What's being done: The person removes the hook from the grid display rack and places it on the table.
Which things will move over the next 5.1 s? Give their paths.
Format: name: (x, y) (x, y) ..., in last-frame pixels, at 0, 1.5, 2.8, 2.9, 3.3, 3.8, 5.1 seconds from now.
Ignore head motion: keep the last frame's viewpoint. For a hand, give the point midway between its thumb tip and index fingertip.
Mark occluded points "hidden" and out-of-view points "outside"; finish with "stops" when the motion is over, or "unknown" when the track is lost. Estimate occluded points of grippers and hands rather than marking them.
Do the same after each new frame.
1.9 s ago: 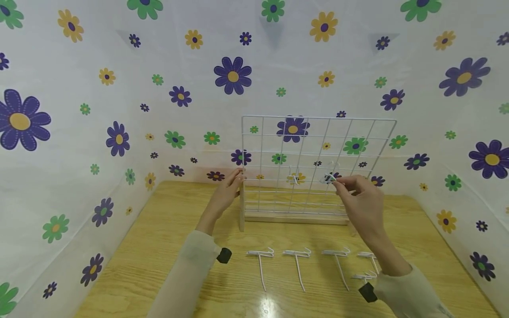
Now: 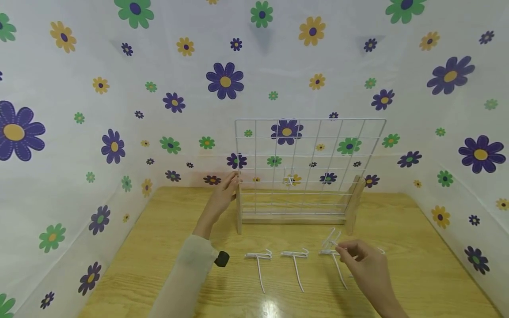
short white display hook: (331, 241) (317, 269) (319, 274) (320, 274) (320, 278) stops
right hand: (337, 247) (322, 274) (323, 285) (324, 285) (324, 284) (324, 271) (306, 206)

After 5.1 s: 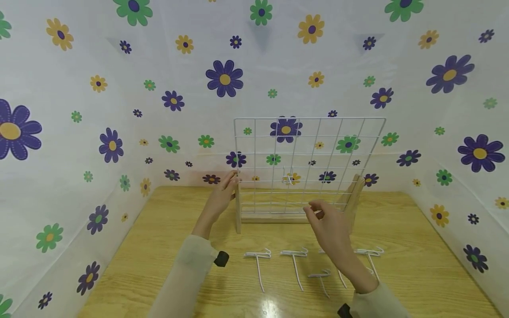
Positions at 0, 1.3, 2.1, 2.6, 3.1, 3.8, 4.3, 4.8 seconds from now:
short white display hook: (289, 178) (290, 179) (297, 170) (310, 179) (311, 202) (310, 228) (301, 239) (288, 255)
right hand: (306, 205) (292, 182) (305, 173) (316, 181) (320, 203) (318, 228) (307, 242) (295, 258)

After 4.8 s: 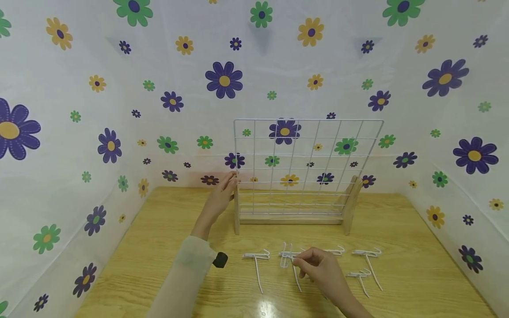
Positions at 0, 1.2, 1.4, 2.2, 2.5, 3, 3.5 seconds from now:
short white display hook: (286, 256) (278, 272) (279, 273) (278, 275) stops
right hand: (294, 259) (285, 274) (286, 279) (283, 290) stops

